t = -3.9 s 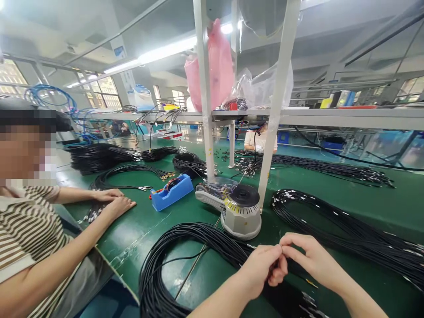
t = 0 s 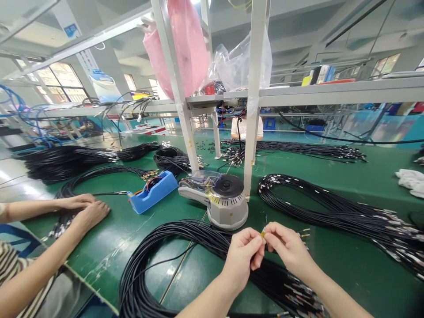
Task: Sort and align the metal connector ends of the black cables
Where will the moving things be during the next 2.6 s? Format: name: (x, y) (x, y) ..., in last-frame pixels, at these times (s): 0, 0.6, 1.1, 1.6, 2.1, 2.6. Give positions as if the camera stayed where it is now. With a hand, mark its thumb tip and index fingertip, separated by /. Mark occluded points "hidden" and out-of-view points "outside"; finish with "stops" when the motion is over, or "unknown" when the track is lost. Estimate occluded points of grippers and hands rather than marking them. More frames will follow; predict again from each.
black cable with metal connector: (262, 237) (263, 238) (261, 237) (264, 236) (280, 236) (287, 240)
small piece of yellow tape: (263, 234) (264, 236) (262, 234) (265, 234) (285, 231) (296, 239)
left hand: (263, 235)/(261, 246) (263, 235)/(263, 249) (263, 238)/(259, 244) (264, 238)/(260, 244) (267, 248)/(272, 243) (280, 270)/(277, 268)
right hand: (265, 232)/(267, 243) (265, 241)/(260, 239) (264, 232)/(268, 245) (269, 230)/(264, 231) (287, 223)/(283, 227) (292, 223)/(286, 226)

